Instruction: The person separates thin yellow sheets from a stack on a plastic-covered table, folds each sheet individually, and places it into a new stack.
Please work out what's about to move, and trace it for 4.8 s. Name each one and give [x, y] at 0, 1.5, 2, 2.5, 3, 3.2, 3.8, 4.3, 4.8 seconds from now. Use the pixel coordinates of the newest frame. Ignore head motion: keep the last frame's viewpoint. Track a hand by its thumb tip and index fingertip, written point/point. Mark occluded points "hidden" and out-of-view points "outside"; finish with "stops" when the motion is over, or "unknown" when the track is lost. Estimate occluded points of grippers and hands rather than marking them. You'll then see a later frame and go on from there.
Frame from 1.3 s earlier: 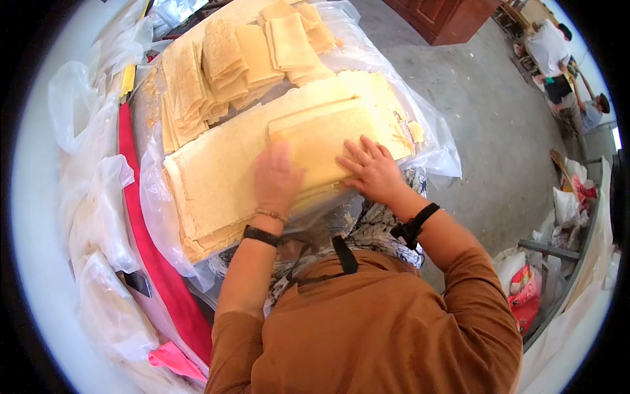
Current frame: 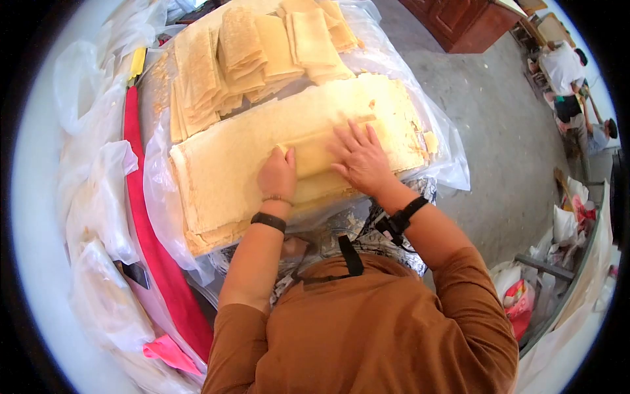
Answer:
thin yellow sheet: [323, 151] [297, 39] [303, 38] stops
thin yellow sheet: [236, 163] [236, 163] [236, 163] [330, 148] [314, 156] [314, 155] [294, 137] [235, 177] [270, 178]
left hand: [293, 151]/[281, 162] [257, 228]/[252, 214] [326, 195]/[328, 181] [341, 187]/[344, 172] [343, 185]/[341, 167] [348, 186]/[343, 164] [281, 169]/[289, 172] [238, 199]/[256, 203] [227, 230]/[242, 239]
right hand: [338, 160]/[337, 136] [315, 55]/[325, 45] [430, 148]/[421, 146] [430, 159]/[423, 153] [414, 151]/[409, 154] [400, 144]/[399, 146] [358, 173]/[360, 147] [286, 172]/[305, 169] [355, 140]/[361, 152]

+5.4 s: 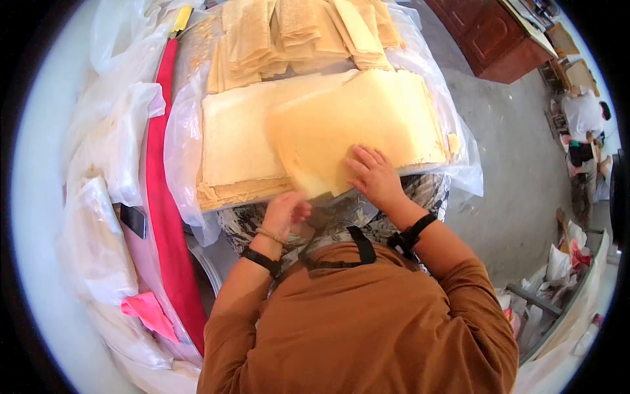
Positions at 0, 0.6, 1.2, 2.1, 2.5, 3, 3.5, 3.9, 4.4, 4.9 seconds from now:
thin yellow sheet: [340, 128] [342, 126] [342, 128] [359, 145] [353, 134] [350, 127] [360, 134] [356, 134] [383, 131] [364, 137]
left hand: [301, 193]/[304, 198] [318, 198]/[320, 207] [320, 200]/[323, 209] [306, 183]/[331, 167] [315, 143]/[306, 152] [318, 133]/[304, 139] [317, 157]/[315, 148] [309, 140]/[301, 147] [365, 161]/[364, 126] [336, 162]/[334, 124]
right hand: [351, 184]/[350, 157] [357, 192]/[351, 160] [355, 198]/[349, 164] [402, 181]/[392, 170] [397, 154]/[399, 158] [372, 160]/[372, 136] [397, 151]/[398, 145] [393, 123]/[402, 128] [393, 123]/[398, 121] [364, 145]/[371, 118]

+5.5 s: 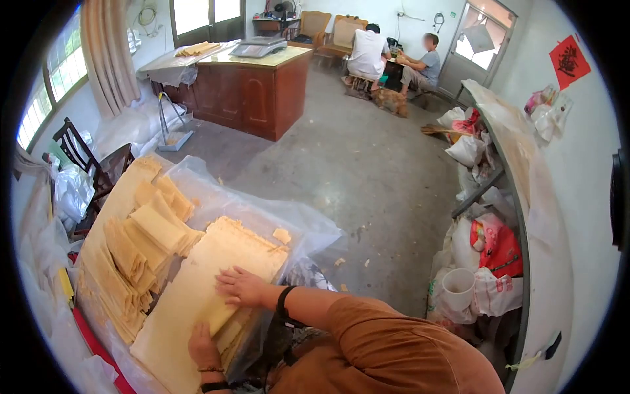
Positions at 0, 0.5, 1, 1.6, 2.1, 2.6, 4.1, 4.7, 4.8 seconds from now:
thin yellow sheet: [219, 311] [164, 354] outside hidden [112, 316] stops
thin yellow sheet: [195, 288] [195, 288] [195, 288] [195, 288] [195, 288] [202, 307] [195, 322] [171, 331] [168, 327]
left hand: [209, 338]/[205, 324] [158, 389]/[155, 386] unknown
right hand: [229, 301]/[219, 286] [241, 293]/[231, 286] [264, 297]/[250, 292] [263, 314]/[253, 307] [282, 276]/[280, 270] [279, 252]/[275, 257] [230, 336]/[224, 330] [177, 352]/[183, 349] [175, 340]/[181, 342]

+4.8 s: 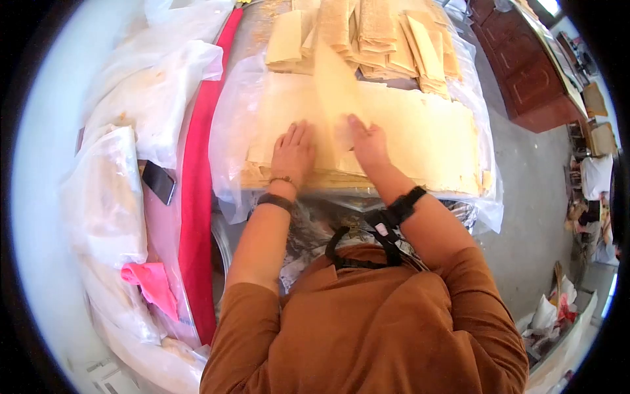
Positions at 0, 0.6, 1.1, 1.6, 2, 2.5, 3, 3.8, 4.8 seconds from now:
thin yellow sheet: [345, 103] [472, 100] [523, 118] [522, 122] [353, 129] [374, 123] [368, 131] stops
left hand: [311, 146]/[310, 125] [385, 157]/[389, 135] [415, 169]/[424, 148] [419, 171]/[423, 147] [379, 172]/[387, 180] [362, 135]/[367, 145] [339, 159]/[343, 166] [343, 161]/[349, 170] [346, 162]/[351, 175]
right hand: [350, 119]/[344, 125] [525, 115]/[516, 105] [589, 142]/[581, 130] [584, 125]/[581, 119] [365, 201]/[347, 172] [450, 184]/[434, 178] [473, 191]/[467, 186] [472, 177]/[469, 186] [484, 161]/[482, 165]

